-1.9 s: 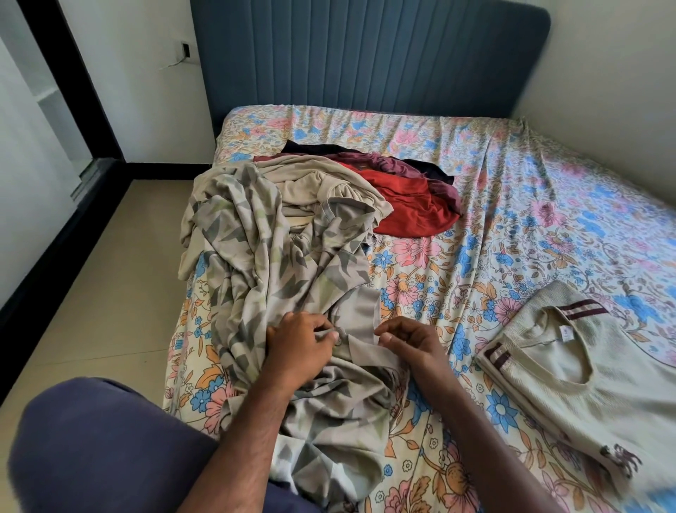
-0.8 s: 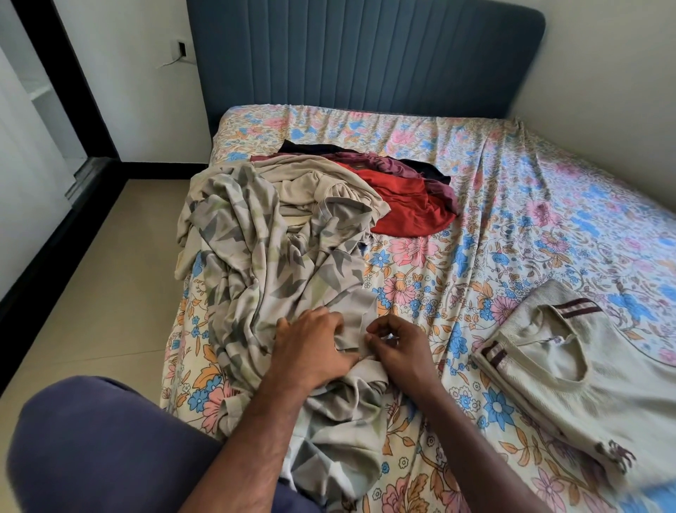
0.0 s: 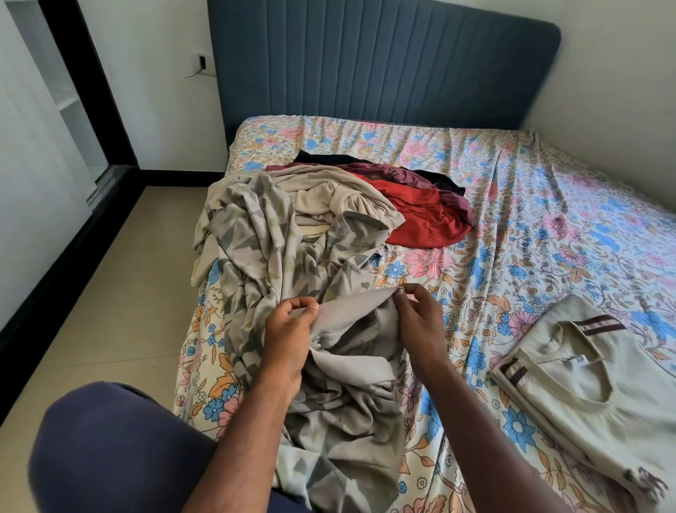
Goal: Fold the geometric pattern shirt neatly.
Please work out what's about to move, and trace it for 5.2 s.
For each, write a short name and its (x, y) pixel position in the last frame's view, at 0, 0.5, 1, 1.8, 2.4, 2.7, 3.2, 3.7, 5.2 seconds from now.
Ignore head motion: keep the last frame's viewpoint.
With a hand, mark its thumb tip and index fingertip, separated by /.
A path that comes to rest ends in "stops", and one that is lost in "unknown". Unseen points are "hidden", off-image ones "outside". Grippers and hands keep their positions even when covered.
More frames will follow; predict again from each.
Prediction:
grey geometric pattern polo shirt: (317, 312) (314, 317) (316, 322) (307, 313) (299, 304) (316, 337) (325, 337) (316, 330) (305, 326)
left hand: (315, 305)/(315, 303) (305, 301)/(309, 300) (308, 312)/(306, 304) (380, 340)/(365, 330) (360, 308)/(360, 324) (364, 270)/(349, 283) (376, 272)/(355, 275) (308, 377)/(318, 373) (310, 325)/(284, 346)
right hand: (397, 291)/(391, 292) (392, 308)/(391, 306) (395, 344)/(400, 311) (398, 338)/(400, 302) (376, 356)/(384, 290) (365, 316)/(377, 318) (384, 325)/(400, 288) (402, 370)/(396, 329) (345, 280)/(344, 296)

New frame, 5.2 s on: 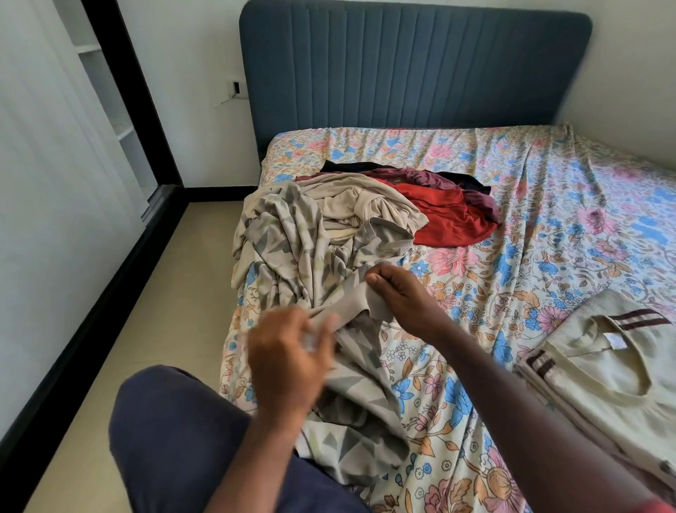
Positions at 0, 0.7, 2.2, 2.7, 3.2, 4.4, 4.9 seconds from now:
grey geometric pattern polo shirt: (333, 317) (334, 311) (312, 312) (294, 112) (385, 33) (398, 32) outside
left hand: (336, 315)/(314, 334) (324, 317)/(301, 322) (291, 323)/(287, 327) outside/(124, 5) outside outside unknown
right hand: (369, 276)/(367, 290) (372, 327)/(369, 308) (387, 240)/(374, 237) outside outside outside unknown

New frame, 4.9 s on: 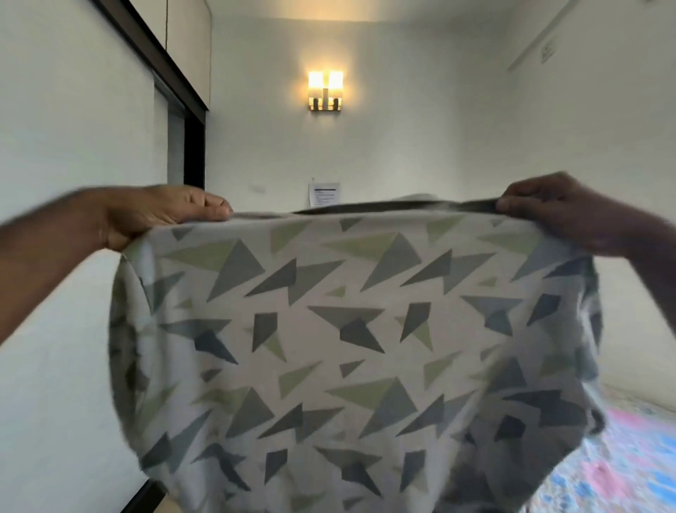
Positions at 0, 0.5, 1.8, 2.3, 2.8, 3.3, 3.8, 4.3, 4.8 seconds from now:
grey geometric pattern polo shirt: (349, 376) (363, 484) outside outside outside outside outside outside outside
right hand: (498, 197)/(505, 219) (448, 351)/(450, 360) (424, 454)/(437, 463) (474, 501)/outside (497, 499)/(535, 509) outside outside outside outside

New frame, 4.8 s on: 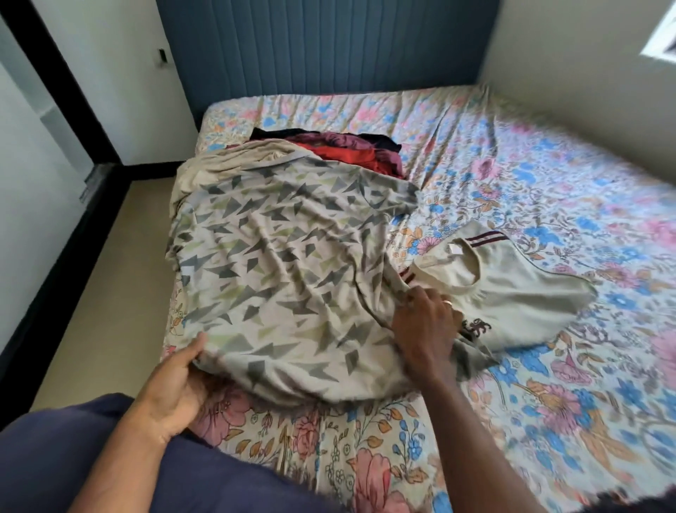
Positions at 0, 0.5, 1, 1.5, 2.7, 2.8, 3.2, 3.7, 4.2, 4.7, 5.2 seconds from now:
grey geometric pattern polo shirt: (290, 270) (297, 285) (293, 310) (286, 309) (273, 248) (276, 248) (290, 246) (307, 267) (319, 280) (319, 307) (319, 305)
left hand: (210, 335)/(235, 335) (193, 374)/(217, 362) (179, 413)/(193, 397) (194, 355)/(189, 373) (201, 335)/(185, 323) (197, 335)/(183, 312) (253, 297)/(252, 267) (281, 309)/(267, 304) (273, 333)/(267, 320) (229, 398)/(217, 388) (329, 437)/(312, 390)
right hand: (407, 307)/(411, 302) (437, 327)/(447, 343) (456, 360)/(468, 359) (335, 349)/(342, 316) (167, 258)/(166, 246) (159, 250)/(158, 244) (244, 178)/(245, 183) (293, 209)/(288, 203) (269, 288)/(279, 276) (273, 310)/(269, 305) (315, 336)/(302, 300)

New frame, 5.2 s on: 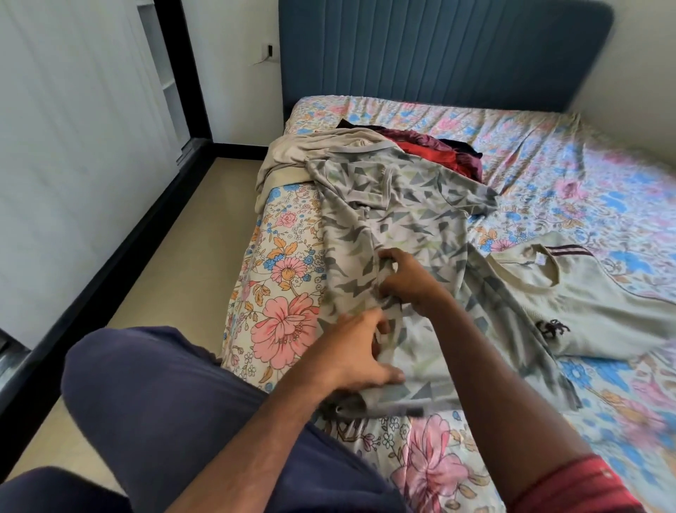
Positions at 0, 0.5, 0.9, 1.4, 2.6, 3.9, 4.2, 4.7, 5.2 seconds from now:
grey geometric pattern polo shirt: (407, 259) (415, 257) (413, 235) (398, 243) (379, 231) (379, 261) (373, 263) (375, 269) (375, 229)
left hand: (402, 374)/(389, 333) (449, 294)/(439, 293) (494, 271)/(469, 263) (469, 276)/(464, 278) (400, 277)/(404, 271) (353, 308)/(344, 300) (307, 335)/(336, 324) (329, 357)/(360, 360) (329, 268)/(337, 281)
right hand: (386, 297)/(378, 264) (458, 250)/(459, 243) (505, 216)/(511, 215) (480, 196)/(483, 199) (401, 263)/(404, 260) (420, 322)/(409, 311) (427, 316)/(402, 303) (451, 359)/(412, 346) (432, 271)/(426, 289)

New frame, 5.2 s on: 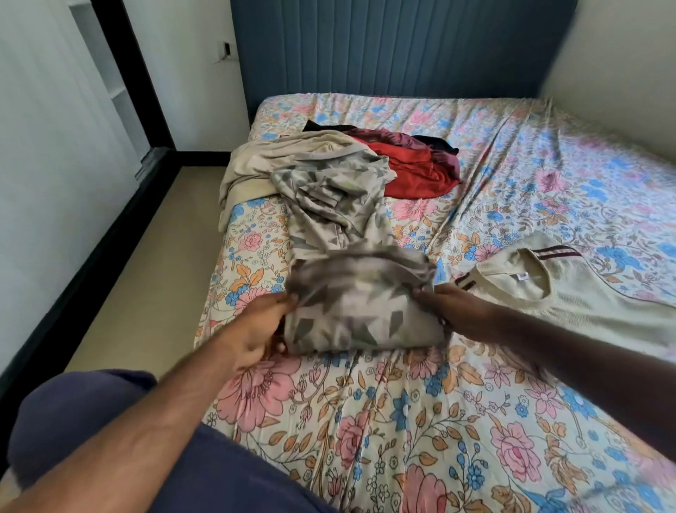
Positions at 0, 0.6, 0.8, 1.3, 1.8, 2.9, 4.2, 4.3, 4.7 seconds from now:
grey geometric pattern polo shirt: (346, 254) (343, 261) (345, 278) (346, 291) (347, 283) (348, 276) (330, 267) (321, 281) (318, 301)
left hand: (297, 303)/(308, 317) (295, 309)/(298, 316) (291, 342)/(294, 350) (305, 426)/(318, 350) (287, 390)/(301, 385) (312, 204)/(297, 200) (237, 278)/(253, 263) (231, 279)/(244, 260) (240, 278)/(240, 318)
right hand: (414, 297)/(409, 315) (423, 290)/(417, 305) (427, 316)/(429, 320) (423, 411)/(404, 354) (437, 369)/(422, 374) (384, 209)/(400, 212) (335, 336)/(331, 326) (315, 349)/(306, 340) (341, 237)/(357, 243)

